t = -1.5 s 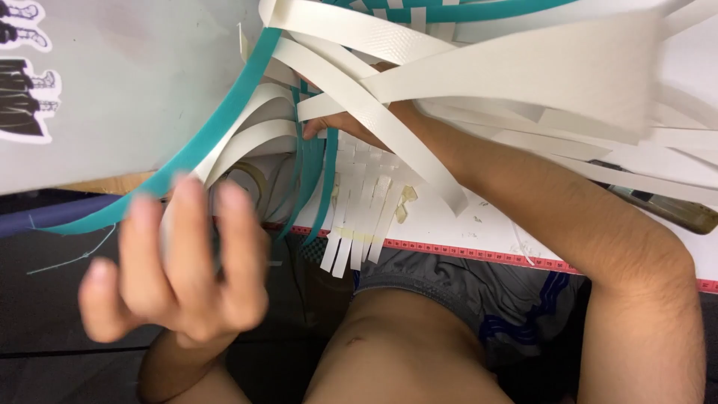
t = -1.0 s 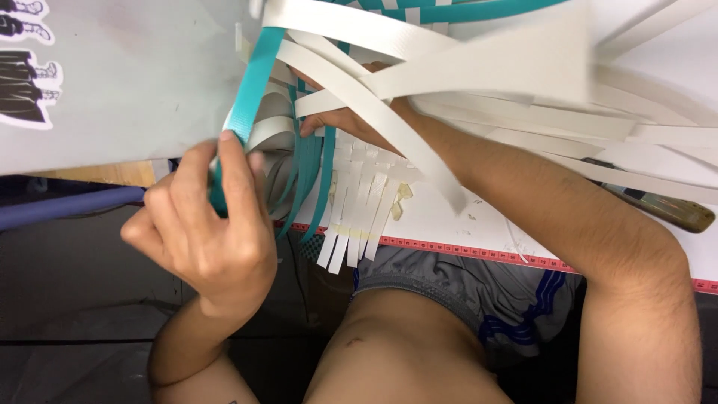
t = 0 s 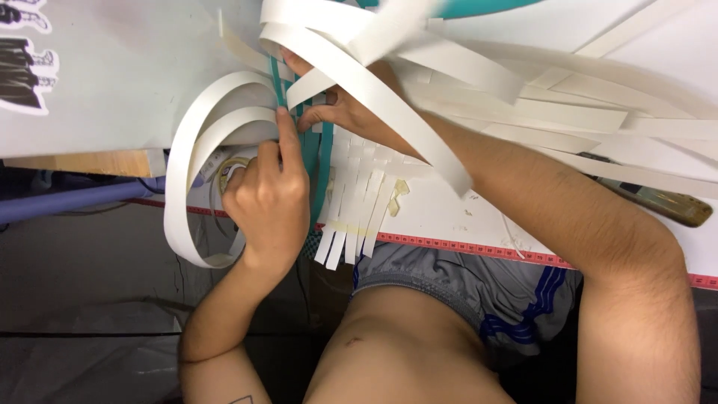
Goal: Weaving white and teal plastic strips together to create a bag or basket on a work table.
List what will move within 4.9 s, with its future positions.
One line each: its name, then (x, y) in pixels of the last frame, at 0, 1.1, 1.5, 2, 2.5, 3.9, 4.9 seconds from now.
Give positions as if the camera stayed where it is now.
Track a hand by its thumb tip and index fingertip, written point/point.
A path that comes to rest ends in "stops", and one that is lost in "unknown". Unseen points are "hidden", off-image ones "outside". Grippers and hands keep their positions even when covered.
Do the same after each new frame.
teal plastic strip: (280, 103) (284, 69) (294, 106) (291, 93) (289, 80) (259, 65) (252, 68)
white plastic strip: (376, 39) (430, 55) (268, 16) (209, 11) (145, 6) (145, 6) (180, 202)
left hand: (270, 134)/(279, 110) (293, 125)/(281, 76) (299, 144)/(296, 107) (296, 133)/(289, 98) (287, 123)/(270, 96) (257, 124)/(253, 76) (278, 114)/(253, 106)
right hand: (299, 117)/(284, 56) (323, 84)/(297, 123) (310, 115)/(330, 95) (305, 97)/(287, 39) (293, 132)/(284, 44) (291, 126)/(267, 50) (332, 96)/(265, 44)

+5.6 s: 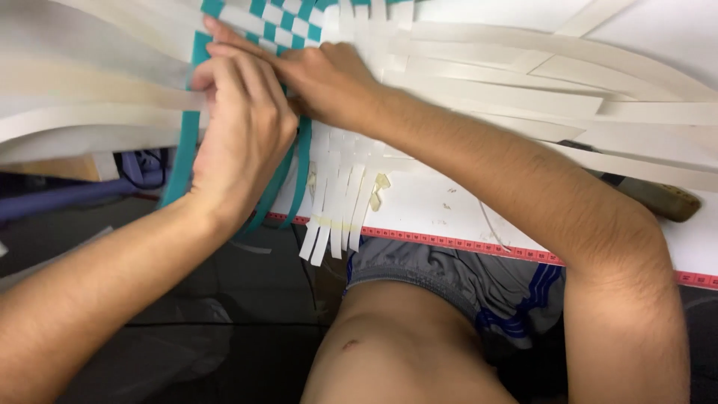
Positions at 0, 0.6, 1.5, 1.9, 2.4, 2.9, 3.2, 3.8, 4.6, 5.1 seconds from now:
teal plastic strip: (188, 135) (14, 54) outside outside outside outside outside outside (45, 142) (135, 150)
white plastic strip: (79, 116) (79, 116) (79, 116) (79, 116) (79, 116) (79, 116) (79, 116) (79, 116) (79, 116) (143, 205)
white plastic strip: (98, 130) (104, 137) (56, 116) (56, 116) (80, 104) (366, 180) (382, 210) outside (70, 68) (70, 68)
white plastic strip: (101, 73) hidden hidden hidden hidden hidden hidden hidden (363, 9) (362, 33)
left hand: (225, 78)/(222, 44) (292, 114)/(284, 90) (267, 110)/(248, 115) (186, 135)/(214, 127) (183, 86)/(193, 76) (245, 123)/(285, 104) (245, 101)/(273, 91) (127, 17)/(157, 8) (181, 57)/(152, 19) (237, 88)/(216, 60)
right hand: (276, 76)/(240, 41) (300, 86)/(291, 78) (280, 91)/(220, 30) (271, 114)/(217, 26) (265, 105)/(249, 46) (271, 75)/(269, 60) (252, 69)/(255, 62) (275, 113)/(221, 21) (268, 118)/(237, 37) (278, 107)/(220, 22)

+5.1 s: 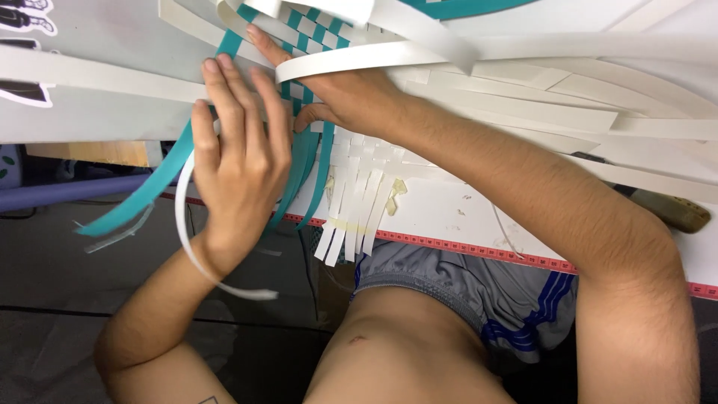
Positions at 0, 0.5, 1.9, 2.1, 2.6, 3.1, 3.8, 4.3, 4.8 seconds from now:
teal plastic strip: (183, 146) (210, 153) (249, 106) (246, 126) (246, 126) (246, 126) (245, 155) (240, 121) (249, 101)
white plastic strip: (182, 196) (209, 192) (130, 154) (237, 146) (273, 159) (265, 149) (230, 160) (143, 158) (125, 159)
white plastic strip: (387, 53) (356, 26) (257, 158) stops
left hand: (271, 96)/(255, 71) (285, 102)/(257, 72) (239, 139)/(252, 130) (229, 147)/(251, 140) (270, 170)/(273, 159) (262, 177)/(258, 167) (236, 165)/(235, 157) (225, 154)/(231, 133) (257, 152)/(265, 120)
right hand: (300, 116)/(258, 38) (291, 124)/(262, 43) (291, 129)/(257, 66) (292, 130)/(257, 63) (291, 122)/(303, 78) (289, 131)/(262, 61) (291, 132)/(263, 60) (298, 127)/(277, 83) (292, 133)/(267, 66)

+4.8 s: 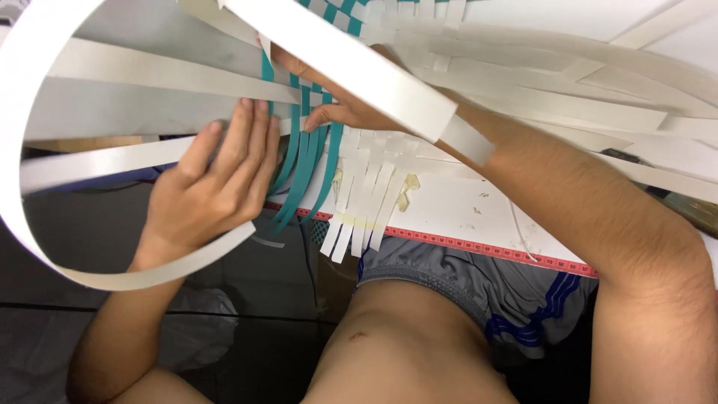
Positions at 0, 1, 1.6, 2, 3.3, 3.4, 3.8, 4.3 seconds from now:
teal plastic strip: (268, 99) (275, 104) (268, 131) (268, 105) (289, 203) (291, 210) (269, 168) (266, 153)
white plastic strip: (146, 68) (146, 68) (146, 68) (146, 68) (126, 70) (122, 53) (158, 16) hidden
left hand: (267, 148)/(276, 113) (273, 144)/(277, 122) (317, 219)/(295, 214) (280, 156)/(280, 137) (254, 113)/(272, 137) (250, 107)/(274, 118) (270, 107)/(284, 101) (236, 74)/(245, 102)
right hand: (300, 123)/(275, 50) (298, 127)/(275, 55) (298, 128)/(284, 65) (297, 129)/(272, 58) (302, 130)/(278, 68) (301, 126)/(281, 66) (304, 117)/(287, 87) (298, 128)/(270, 41)

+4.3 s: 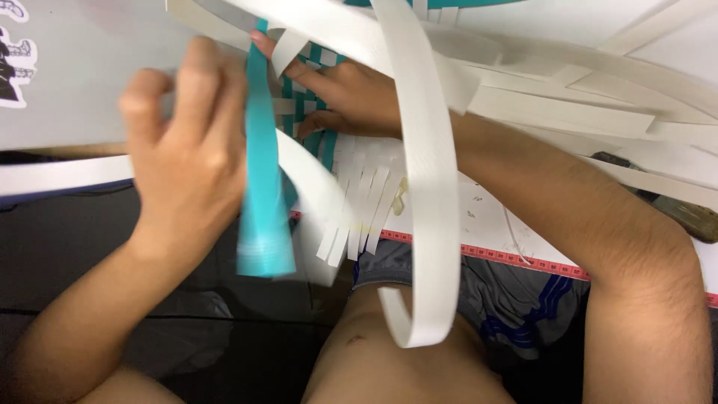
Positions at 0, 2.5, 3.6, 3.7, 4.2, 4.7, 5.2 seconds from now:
white and teal woven panel: (359, 83) (359, 83) (359, 83) (359, 83) (367, 85) (381, 80) (376, 77)
teal plastic strip: (261, 157) (268, 106) stops
white plastic strip: (79, 173) (304, 158) (89, 151) (192, 161) stops
left hand: (231, 79)/(240, 107) (307, 191)/(304, 204) (267, 126)/(272, 83) (259, 122)/(272, 88) (262, 115)/(270, 70) (342, 87)/(336, 55) (440, 80)/(461, 43)
right hand: (293, 131)/(264, 46) (311, 122)/(292, 73) (293, 141)/(266, 57) (295, 140)/(270, 58) (423, 144)/(415, 107) (454, 162)/(469, 124) (457, 155)/(464, 120)

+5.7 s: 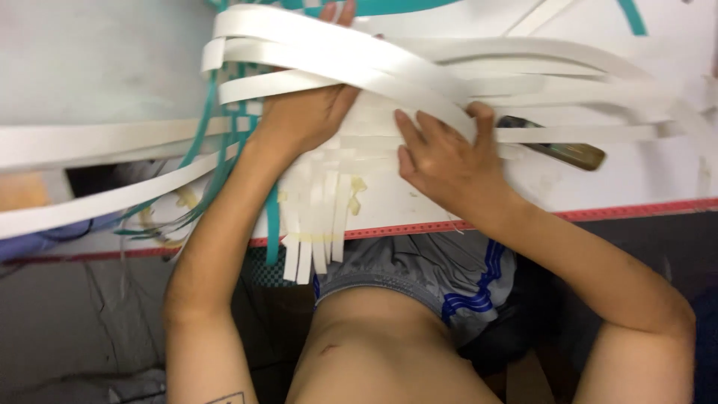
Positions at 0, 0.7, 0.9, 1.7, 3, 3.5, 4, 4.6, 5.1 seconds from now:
white and teal woven panel: (305, 95) (304, 99) (302, 98) (294, 88) (299, 77) (298, 87) (297, 89) (305, 96) (309, 91)
white plastic strip: (292, 83) (274, 88) (272, 87) (393, 22) (393, 22) hidden hidden hidden hidden
left hand: (364, 77)/(362, 20) (365, 78)/(380, 32) (359, 76)/(378, 33) (343, 80)/(335, 95) (357, 77)/(365, 27) (359, 79)/(375, 33) (242, 109)/(239, 63) (194, 70)/(164, 44) (147, 44)/(121, 14)
right hand: (406, 149)/(401, 113) (378, 136)/(378, 142) (387, 146)/(385, 140) (458, 123)/(457, 131) (374, 108)/(353, 66) (166, 66)/(73, 8) (196, 88)/(78, 23) (388, 117)/(358, 108) (399, 121)/(367, 109)

